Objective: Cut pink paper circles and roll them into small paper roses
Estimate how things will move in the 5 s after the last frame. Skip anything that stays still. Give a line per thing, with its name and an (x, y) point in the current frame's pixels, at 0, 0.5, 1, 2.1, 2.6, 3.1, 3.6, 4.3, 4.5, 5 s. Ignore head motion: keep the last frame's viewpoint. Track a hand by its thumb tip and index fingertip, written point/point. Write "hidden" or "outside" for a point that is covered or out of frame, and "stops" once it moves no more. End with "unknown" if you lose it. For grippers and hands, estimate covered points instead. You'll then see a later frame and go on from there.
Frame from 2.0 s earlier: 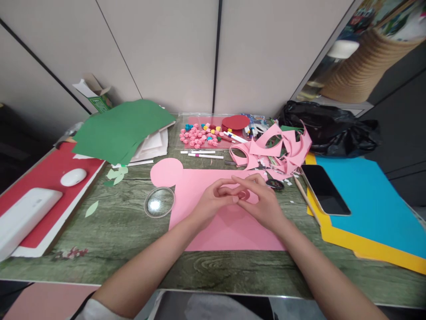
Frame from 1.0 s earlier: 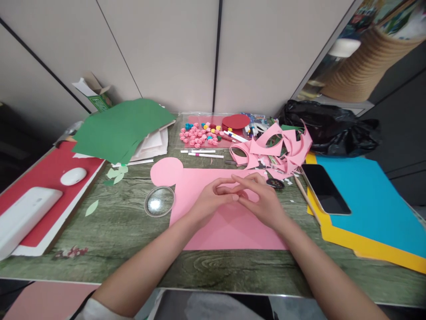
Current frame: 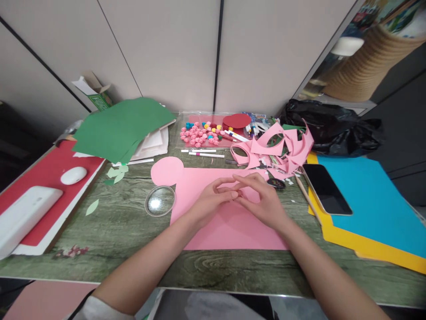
left hand: (238, 194)/(238, 180) (240, 196)/(239, 184) (238, 193)/(234, 181) (239, 195)/(236, 180) (238, 203)/(240, 186) (239, 194)/(237, 180) (238, 200)/(239, 183) (240, 195)/(236, 179) (240, 200)/(239, 181) (242, 198)/(240, 181)
right hand: (236, 196)/(232, 176) (239, 192)/(233, 174) (237, 193)/(234, 175) (237, 194)/(236, 171) (236, 200)/(234, 173) (240, 193)/(241, 171) (236, 198)/(235, 171) (238, 194)/(237, 170) (237, 198)/(234, 172) (239, 194)/(240, 169)

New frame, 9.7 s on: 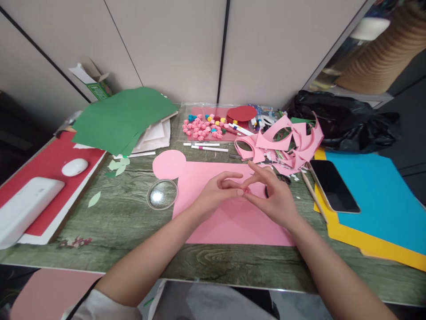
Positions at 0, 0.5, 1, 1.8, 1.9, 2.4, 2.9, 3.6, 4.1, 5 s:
small pink rolled paper rose: (246, 191) (244, 192) (244, 193) (241, 199) (242, 199) (247, 190) (243, 197) (245, 191) stops
left hand: (245, 192)/(244, 177) (244, 195)/(244, 177) (244, 198)/(246, 181) (245, 203)/(249, 184) (245, 204)/(249, 185) (246, 192)/(245, 176) (244, 202)/(248, 182) (246, 193)/(245, 174) stops
right hand: (242, 191)/(247, 160) (242, 195)/(246, 164) (242, 195)/(243, 166) (241, 199)/(235, 171) (241, 199)/(235, 171) (246, 189)/(249, 164) (241, 199)/(237, 169) (243, 194)/(244, 164) (245, 190)/(246, 164) (245, 189)/(250, 163)

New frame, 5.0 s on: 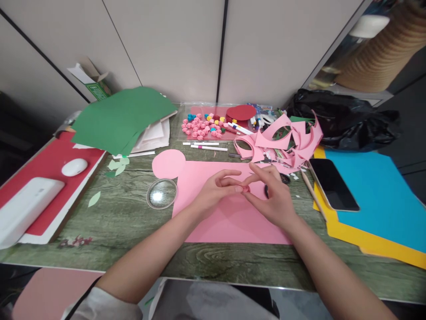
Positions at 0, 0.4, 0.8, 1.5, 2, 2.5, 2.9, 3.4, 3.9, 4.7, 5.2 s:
right hand: (244, 188)/(249, 162) (244, 188)/(249, 159) (243, 189)/(245, 161) (243, 189)/(248, 162) (244, 187)/(248, 160) (243, 188)/(242, 163) (239, 190)/(240, 163) (241, 189)/(240, 165) (245, 186)/(247, 162) (244, 185)/(244, 159) (247, 187)/(247, 156)

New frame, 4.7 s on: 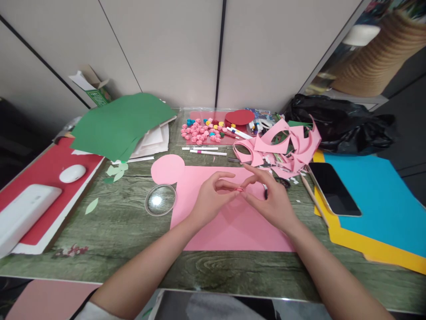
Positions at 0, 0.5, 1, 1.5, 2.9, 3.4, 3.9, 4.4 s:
right hand: (244, 191)/(243, 165) (247, 192)/(246, 162) (243, 190)/(246, 163) (243, 195)/(238, 168) (244, 193)/(245, 163) (247, 196)/(241, 168) (246, 193)/(254, 161) (245, 195)/(241, 169)

